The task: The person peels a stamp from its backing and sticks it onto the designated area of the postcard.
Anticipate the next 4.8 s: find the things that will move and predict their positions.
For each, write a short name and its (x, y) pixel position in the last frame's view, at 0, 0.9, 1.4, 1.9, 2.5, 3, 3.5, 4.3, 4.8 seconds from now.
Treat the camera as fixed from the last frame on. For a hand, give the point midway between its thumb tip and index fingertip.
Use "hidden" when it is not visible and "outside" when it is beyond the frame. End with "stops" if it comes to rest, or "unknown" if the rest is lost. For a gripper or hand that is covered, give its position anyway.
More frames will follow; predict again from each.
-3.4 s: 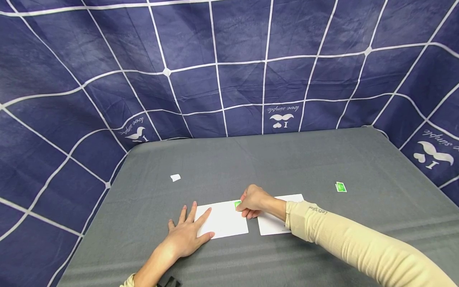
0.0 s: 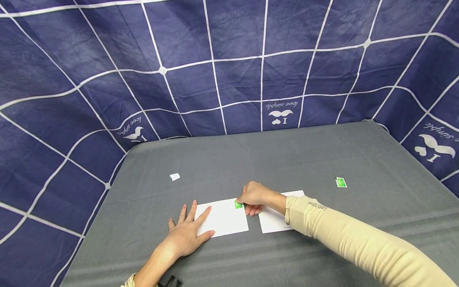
white postcard: (222, 218) (222, 218) (222, 218) (222, 218) (222, 218) (222, 218) (222, 218) (212, 218) (211, 217)
right hand: (238, 204) (240, 205) (241, 205) (241, 199) (233, 193) (234, 190) (235, 204) (297, 169) (334, 175)

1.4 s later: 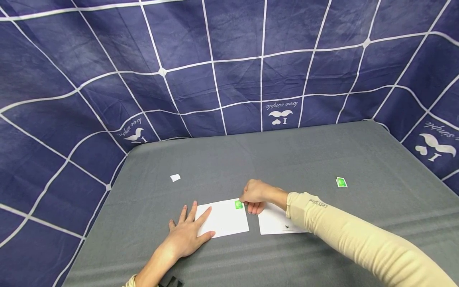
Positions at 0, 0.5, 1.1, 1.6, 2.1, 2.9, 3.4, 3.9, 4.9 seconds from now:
white postcard: (222, 218) (222, 218) (222, 218) (222, 218) (222, 218) (212, 219) (211, 218) (195, 213) (192, 216)
green stamp: (239, 204) (238, 204) (238, 204) (238, 204) (238, 204) (232, 207) (230, 206) (214, 200) (213, 201)
green stamp: (342, 183) (342, 183) (342, 183) (342, 183) (342, 183) (342, 183) (342, 183) (343, 183) (322, 180)
right hand: (242, 205) (241, 200) (233, 194) (234, 190) (235, 205) (297, 169) (334, 175) (343, 183) (320, 180)

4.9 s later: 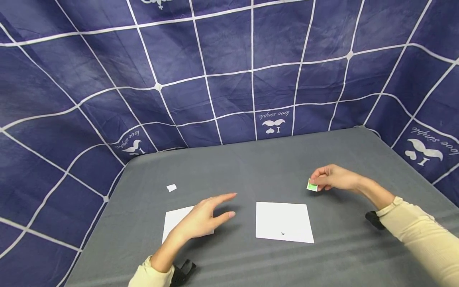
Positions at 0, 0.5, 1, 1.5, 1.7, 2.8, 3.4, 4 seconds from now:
green stamp: (312, 186) (267, 191) (255, 188) (256, 187) (255, 187) hidden hidden hidden
left hand: (232, 207) (260, 200) (255, 194) (256, 194) (255, 193) (251, 191) stops
right hand: (310, 186) (265, 191) (250, 187) (255, 182) (252, 181) (245, 186) stops

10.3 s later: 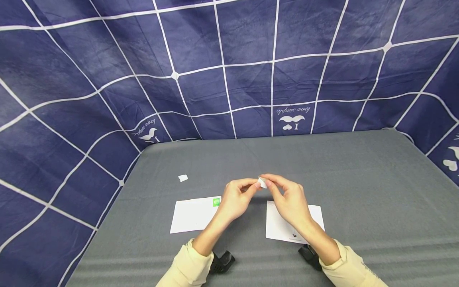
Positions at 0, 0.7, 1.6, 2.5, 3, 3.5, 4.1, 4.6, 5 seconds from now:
green stamp: (263, 183) (265, 180) (268, 177) (270, 176) stops
white stamp backing paper: (262, 183) (263, 181) (263, 181) (263, 180) (263, 180) (264, 180) (259, 178) (221, 170) (195, 173)
left hand: (259, 186) (260, 185) (260, 184) (261, 184) (260, 183) (260, 184) (254, 182) (216, 173) (188, 176)
right hand: (262, 181) (264, 178) (268, 176) (269, 175) (270, 175) stops

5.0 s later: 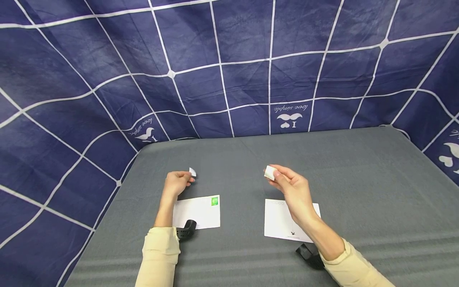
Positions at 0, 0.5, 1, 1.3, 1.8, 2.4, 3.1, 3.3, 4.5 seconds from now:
white postcard: (293, 221) (293, 221) (293, 221) (293, 221) (293, 221) (293, 221) (293, 221) (295, 220) (280, 218)
green stamp: (270, 173) (269, 173) (269, 174) (265, 174) (258, 179) (262, 190) (284, 176) (289, 173) (295, 194)
white stamp backing paper: (192, 172) (177, 176) stops
left hand: (186, 175) (170, 182) (193, 168) (246, 181) (256, 185) (255, 194) (272, 201) (282, 212) (263, 226)
right hand: (270, 171) (270, 171) (269, 172) (265, 175) (257, 181) (260, 189) (286, 178) (290, 174) (295, 193)

